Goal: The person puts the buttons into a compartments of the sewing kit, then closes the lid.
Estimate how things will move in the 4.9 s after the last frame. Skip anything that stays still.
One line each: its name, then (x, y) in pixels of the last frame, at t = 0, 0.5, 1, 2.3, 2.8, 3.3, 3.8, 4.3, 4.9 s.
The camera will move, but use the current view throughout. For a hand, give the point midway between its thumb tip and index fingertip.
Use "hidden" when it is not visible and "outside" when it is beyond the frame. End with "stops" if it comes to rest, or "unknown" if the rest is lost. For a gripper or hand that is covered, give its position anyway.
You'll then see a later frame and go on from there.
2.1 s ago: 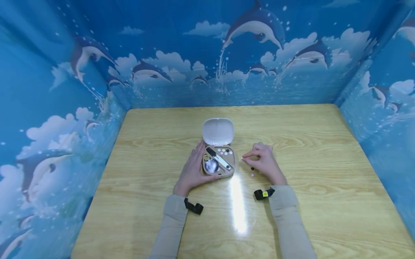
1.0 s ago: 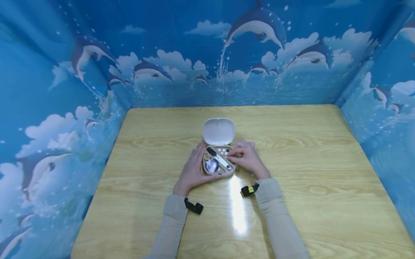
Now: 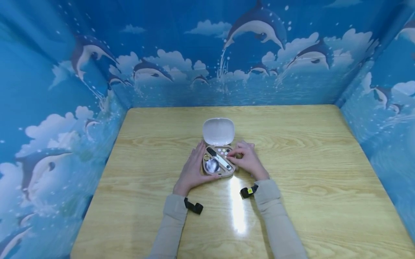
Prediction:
right hand: (227, 158) (226, 157) (226, 157) (227, 156) (235, 154) (250, 157) (259, 162) (258, 167) (258, 168)

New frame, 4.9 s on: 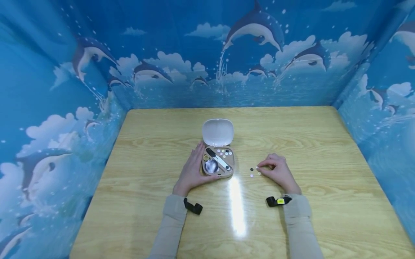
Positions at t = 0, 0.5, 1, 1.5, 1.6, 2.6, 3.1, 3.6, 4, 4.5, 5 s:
small white button: (257, 168) (257, 165) (254, 159) (243, 152) (241, 152) (229, 156) stops
right hand: (257, 169) (257, 167) (254, 161) (243, 153) (241, 153) (228, 157) (228, 156) (228, 157) (227, 157) (227, 156) (233, 152)

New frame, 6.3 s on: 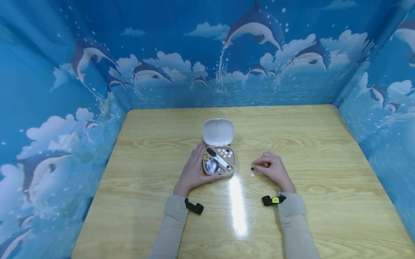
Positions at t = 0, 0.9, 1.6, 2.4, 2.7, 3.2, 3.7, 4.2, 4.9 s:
small black button: (252, 169) (252, 169) (252, 168) (250, 162) (248, 159) (241, 154) (232, 154) (230, 159) (228, 159)
right hand: (253, 165) (252, 169) (252, 169) (251, 164) (249, 161) (241, 156) (233, 155) (229, 159) (228, 160)

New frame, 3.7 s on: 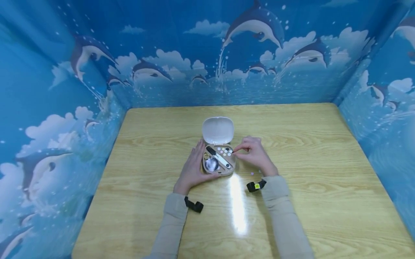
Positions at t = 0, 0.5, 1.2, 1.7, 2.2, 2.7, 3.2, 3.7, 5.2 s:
right hand: (233, 154) (229, 158) (228, 159) (230, 155) (241, 155) (256, 160) (261, 168) (260, 172) (262, 165)

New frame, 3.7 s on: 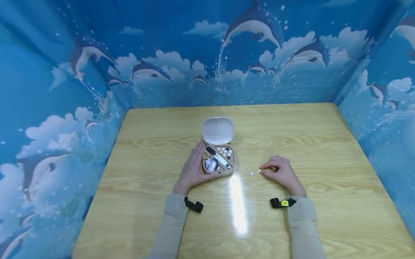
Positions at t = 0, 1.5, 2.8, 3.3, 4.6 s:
small cream button: (260, 170) (260, 164) (237, 152) (231, 155) (231, 155)
right hand: (260, 172) (261, 165) (237, 153) (231, 157) (231, 156)

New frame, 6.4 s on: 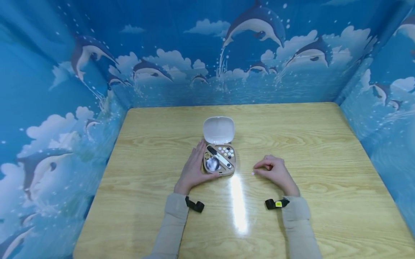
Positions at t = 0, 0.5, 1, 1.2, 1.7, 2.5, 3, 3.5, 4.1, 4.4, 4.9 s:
small pinkish-white button: (253, 173) (253, 172) (253, 172) (253, 172) (253, 172) (249, 159) (239, 154) (233, 158) stops
right hand: (254, 170) (253, 173) (253, 173) (253, 173) (253, 173) (250, 160) (239, 156) (232, 158) (231, 160) (232, 159) (231, 151)

